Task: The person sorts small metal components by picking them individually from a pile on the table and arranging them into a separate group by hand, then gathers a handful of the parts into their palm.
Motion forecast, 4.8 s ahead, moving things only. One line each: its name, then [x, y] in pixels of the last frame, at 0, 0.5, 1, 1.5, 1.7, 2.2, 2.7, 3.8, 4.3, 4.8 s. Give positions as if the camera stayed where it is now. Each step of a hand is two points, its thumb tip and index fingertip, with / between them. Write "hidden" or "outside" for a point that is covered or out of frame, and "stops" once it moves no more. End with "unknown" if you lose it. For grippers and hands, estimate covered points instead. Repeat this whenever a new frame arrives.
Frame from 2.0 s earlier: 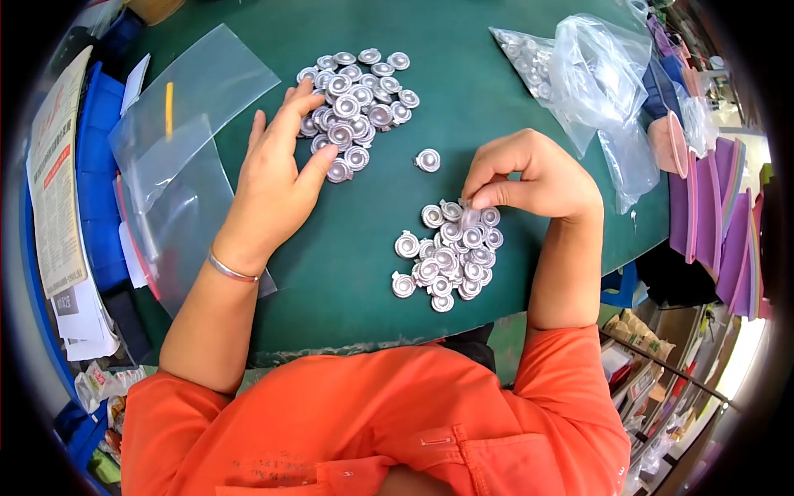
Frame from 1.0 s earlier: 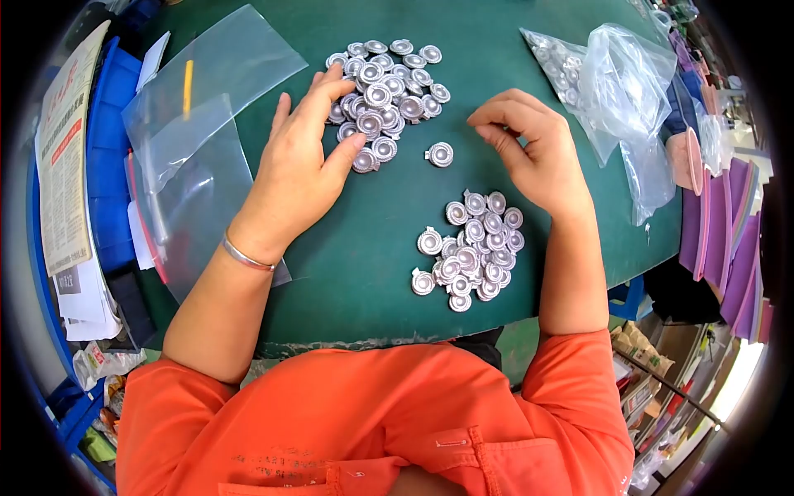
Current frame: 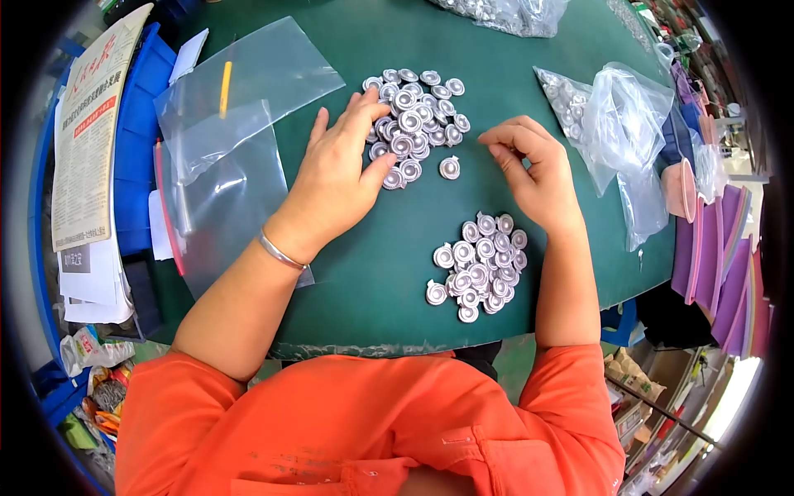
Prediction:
left hand: [385, 157]/[387, 110] [388, 158]/[385, 111] [388, 158]/[385, 113] [385, 157]/[387, 109] [387, 159]/[384, 111] [389, 160]/[383, 114] [390, 161]/[386, 110] [397, 175]/[389, 116] unknown
right hand: [495, 152]/[486, 140] [459, 175]/[457, 156] [459, 176]/[459, 162] [474, 178]/[478, 166] [469, 172]/[467, 156] [448, 40]/[451, 36] [504, 35]/[483, 17] [497, 187]/[488, 181] [475, 195]/[477, 171] [479, 186]/[483, 167]

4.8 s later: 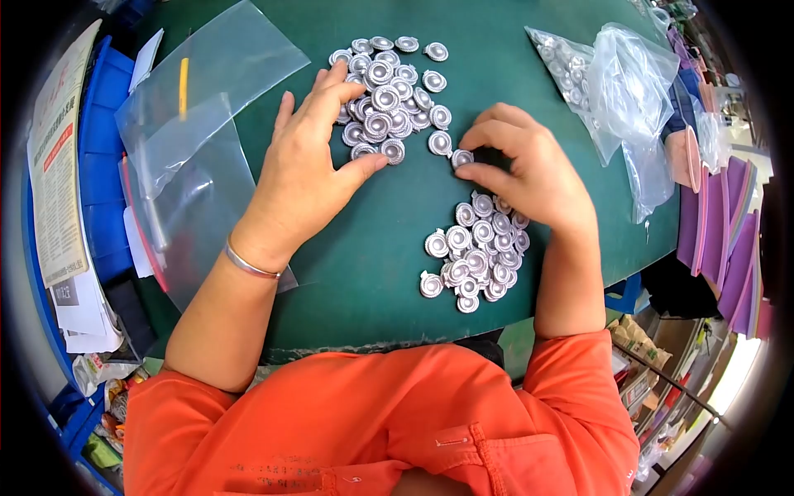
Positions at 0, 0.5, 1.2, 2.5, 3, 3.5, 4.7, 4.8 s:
small round metal part: [463, 159] [466, 164] [461, 199] [461, 199] [461, 199] [461, 199] hidden hidden
small round metal part: [439, 143] [439, 143] [439, 142] [433, 159] [423, 223] stops
small round metal part: [440, 117] [440, 117] [440, 117] [440, 117] [442, 138] [443, 138] hidden hidden
right hand: [472, 162]/[475, 140] [473, 166]/[476, 150] [453, 156]/[451, 138] [444, 160]/[440, 141] [460, 140]/[457, 127] [457, 137]/[455, 119] [454, 146]/[449, 133] [467, 145]/[459, 132]

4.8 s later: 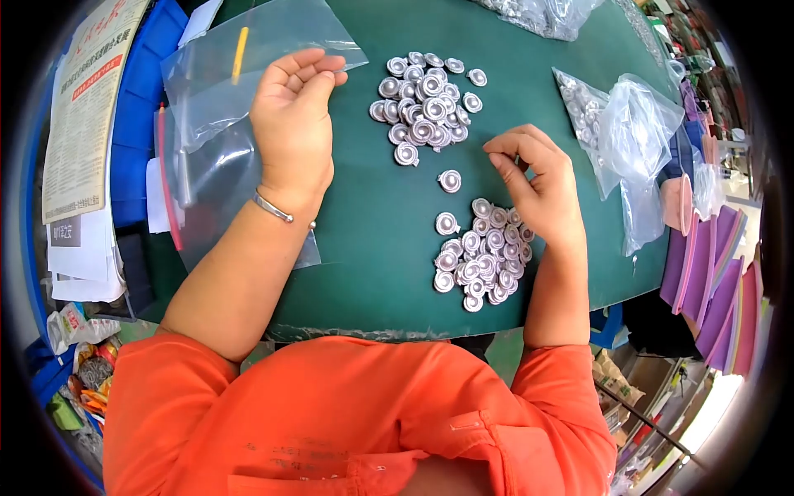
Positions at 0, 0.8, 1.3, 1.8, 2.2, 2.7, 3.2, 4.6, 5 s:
small round metal part: hidden hidden hidden [475, 151] [505, 153] [505, 152] [507, 153] hidden hidden
right hand: [494, 162]/[491, 150] [489, 156]/[487, 145] [460, 183]/[452, 165] [486, 149]/[492, 127] [523, 139]/[523, 131] [513, 165]/[513, 141] [518, 161]/[523, 142] outside [417, 181]/[419, 67]

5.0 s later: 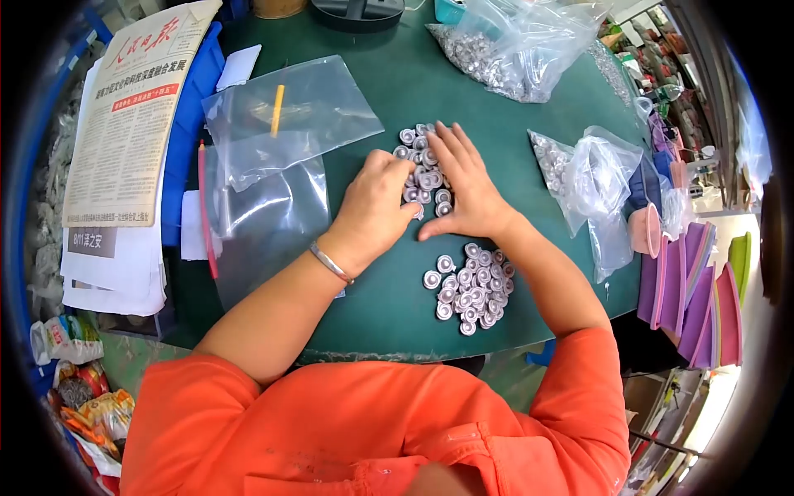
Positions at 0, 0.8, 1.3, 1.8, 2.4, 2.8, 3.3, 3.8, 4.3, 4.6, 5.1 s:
handful of round metal parts: [423, 171] [395, 178] [376, 184] [356, 174] stops
left hand: [411, 203]/[409, 166] [390, 156]/[404, 156] [370, 147]/[389, 147] [351, 135]/[373, 133] stops
right hand: [420, 230]/[426, 140] [438, 136]/[443, 132] [477, 145]/[473, 146] [464, 227]/[468, 216] [479, 228]/[482, 214] [486, 219]/[488, 215] [481, 225]/[476, 212] [471, 226]/[472, 217] [471, 225]/[474, 215] [467, 230]/[475, 208] [472, 227]/[473, 215]

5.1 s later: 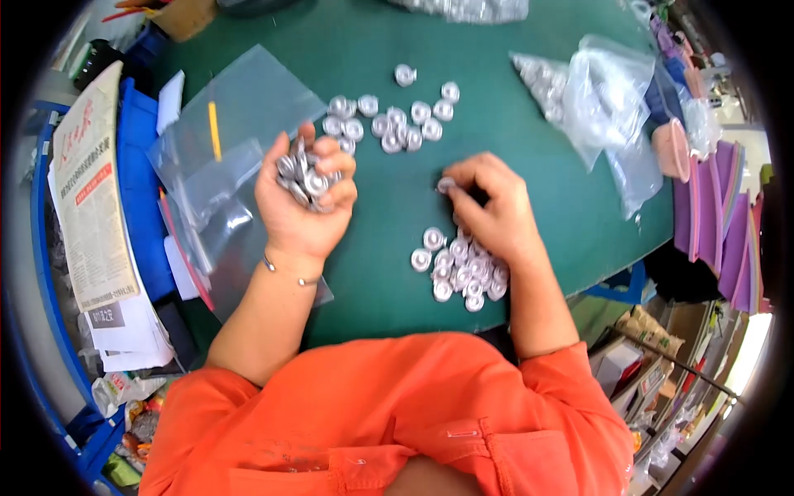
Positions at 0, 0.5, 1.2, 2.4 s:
bunch of round metal parts: [469, 269] [469, 269] [462, 252] hidden
right hand: [455, 190]/[454, 177] outside [452, 293]/[443, 253] [590, 102]/[594, 88]

